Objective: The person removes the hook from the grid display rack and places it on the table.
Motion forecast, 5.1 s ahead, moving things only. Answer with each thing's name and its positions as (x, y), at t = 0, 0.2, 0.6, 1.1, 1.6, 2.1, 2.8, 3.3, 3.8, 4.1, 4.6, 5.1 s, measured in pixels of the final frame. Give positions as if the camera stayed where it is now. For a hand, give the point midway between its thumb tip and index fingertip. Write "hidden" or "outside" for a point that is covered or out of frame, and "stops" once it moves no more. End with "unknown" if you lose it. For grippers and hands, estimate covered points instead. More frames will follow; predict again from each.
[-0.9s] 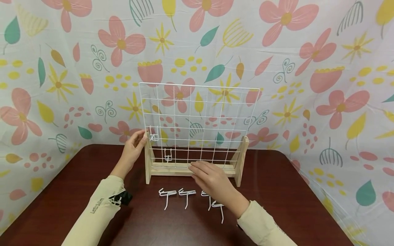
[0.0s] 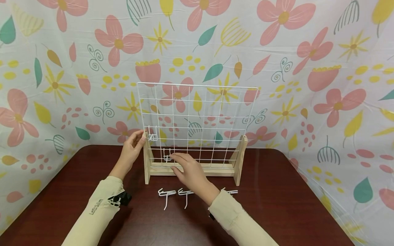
white metal display hook: (167, 157) (167, 157) (167, 157) (167, 157) (168, 155) (170, 153) (168, 151) (171, 153) (176, 156) (177, 158) (184, 164) (193, 174)
right hand: (177, 161) (175, 160) (172, 159) (171, 159) (171, 158) (172, 156) (172, 156) (175, 158) (180, 162) (183, 165) (190, 171) (199, 181)

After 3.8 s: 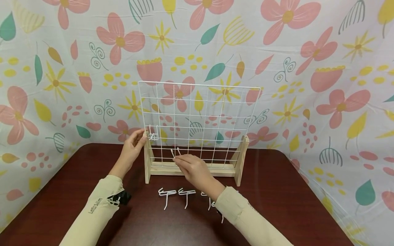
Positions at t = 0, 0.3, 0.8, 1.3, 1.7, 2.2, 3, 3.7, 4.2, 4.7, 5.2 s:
white metal display hook: (177, 156) (178, 158) (185, 164) (194, 174) (198, 181) (201, 191) (199, 201) (197, 201) (196, 203) stops
right hand: (181, 162) (184, 165) (191, 171) (200, 181) (204, 189) (205, 203) (206, 213) (204, 215) (203, 217) (203, 219) (198, 214)

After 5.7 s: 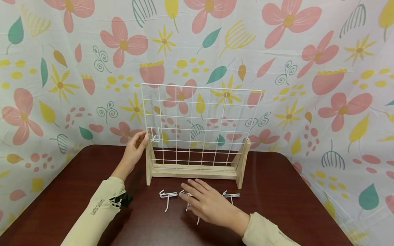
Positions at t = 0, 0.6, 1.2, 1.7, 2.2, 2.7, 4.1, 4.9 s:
right hand: (189, 200) (180, 180) (172, 165) (165, 157) (160, 145) (156, 141) stops

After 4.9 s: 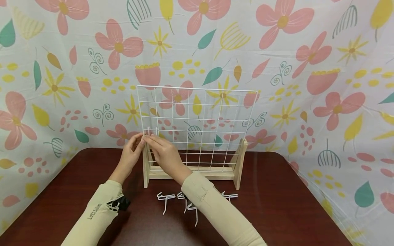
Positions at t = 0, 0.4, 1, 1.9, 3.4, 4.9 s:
white metal display hook: (153, 136) (154, 137) (161, 139) (174, 151) (178, 185) (176, 205)
right hand: (154, 142) (156, 144) (163, 146) (176, 159) (185, 197) (180, 220)

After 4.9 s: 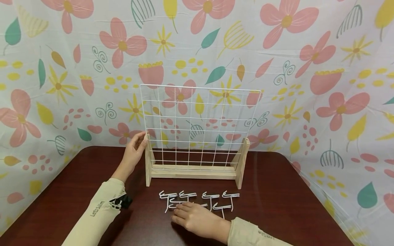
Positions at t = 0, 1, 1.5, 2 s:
right hand: (182, 219) (180, 223) (179, 224) (178, 226)

